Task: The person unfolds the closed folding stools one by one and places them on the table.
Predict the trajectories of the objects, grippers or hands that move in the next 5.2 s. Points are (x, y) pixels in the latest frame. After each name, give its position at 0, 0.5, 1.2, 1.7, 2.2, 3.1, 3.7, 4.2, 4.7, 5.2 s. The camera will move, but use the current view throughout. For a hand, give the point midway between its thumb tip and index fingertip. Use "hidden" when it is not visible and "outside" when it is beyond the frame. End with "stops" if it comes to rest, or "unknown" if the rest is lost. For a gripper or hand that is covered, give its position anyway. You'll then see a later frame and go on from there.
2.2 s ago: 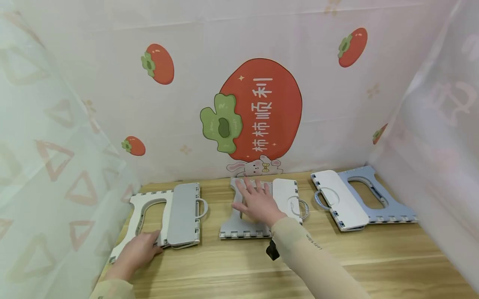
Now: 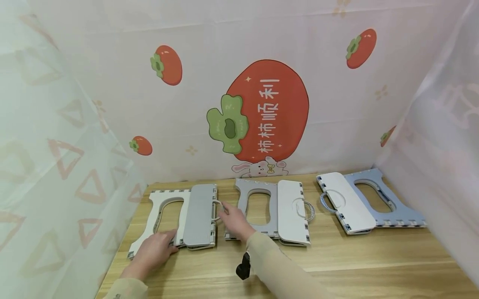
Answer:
left hand: (172, 247) (172, 247) (174, 245) (174, 242) (174, 242) (173, 243) (175, 242) (176, 241) (177, 239) (180, 237)
right hand: (216, 206) (221, 205) (220, 211) (221, 211) (221, 210) (223, 210) (225, 207) (226, 205) (226, 200) (226, 194)

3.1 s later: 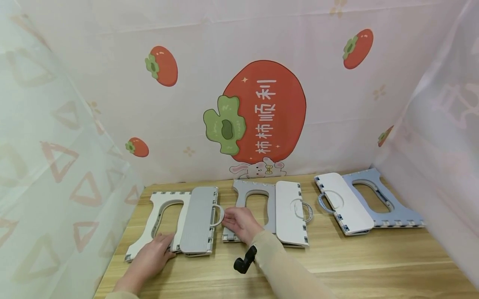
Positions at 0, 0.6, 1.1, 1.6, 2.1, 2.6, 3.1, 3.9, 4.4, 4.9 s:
white and gray folding stool: (181, 223) (183, 220) (184, 219) (184, 218) (186, 216) (188, 213) (189, 211) (192, 209) (193, 207) (194, 205)
left hand: (170, 246) (172, 245) (173, 244) (174, 242) (177, 240) (178, 239) (180, 235) (183, 233) (184, 232) (184, 228)
right hand: (220, 212) (223, 208) (223, 207) (224, 202) (224, 196) (223, 192) (224, 189) (224, 183) (223, 180) (220, 176)

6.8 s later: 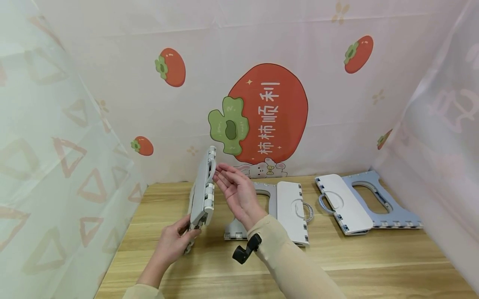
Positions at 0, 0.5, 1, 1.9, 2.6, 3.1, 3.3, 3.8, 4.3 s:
right hand: (219, 168) (216, 167) (213, 167) (208, 165) (212, 173) (207, 198) (205, 207) (198, 221) (195, 226)

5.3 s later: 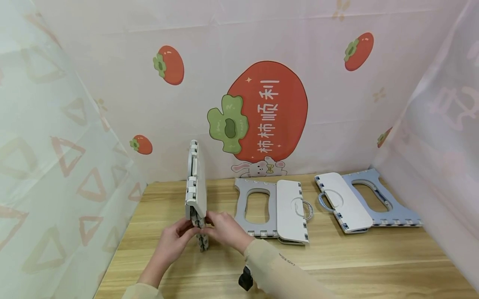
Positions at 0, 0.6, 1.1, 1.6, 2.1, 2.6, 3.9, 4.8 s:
white and gray folding stool: (196, 195) (195, 196) (193, 197) (191, 198) (190, 199) (189, 199) stops
left hand: (195, 223) (192, 224) (188, 226) (184, 227) (182, 227) (179, 227) (171, 228) (168, 228)

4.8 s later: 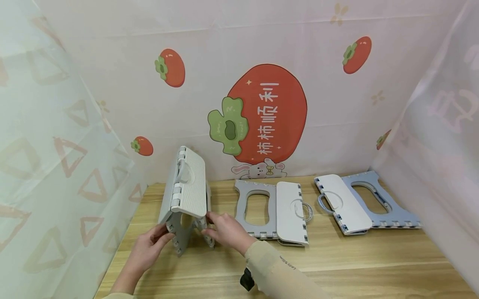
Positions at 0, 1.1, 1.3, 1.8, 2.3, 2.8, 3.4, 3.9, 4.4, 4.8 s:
left hand: (168, 229) (164, 229) (163, 229) (162, 229) (160, 229) (159, 229) stops

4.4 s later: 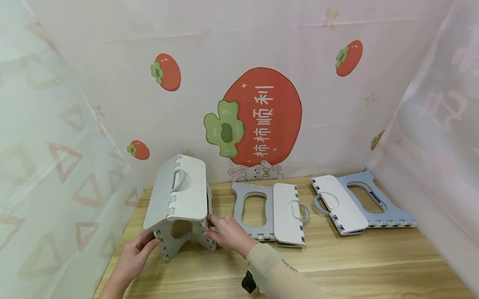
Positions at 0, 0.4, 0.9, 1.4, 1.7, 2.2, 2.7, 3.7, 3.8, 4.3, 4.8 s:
left hand: (155, 234) (154, 234) (153, 233) (151, 234) (151, 235) (151, 234) (145, 234) (147, 197) (151, 197) (163, 196) (164, 197)

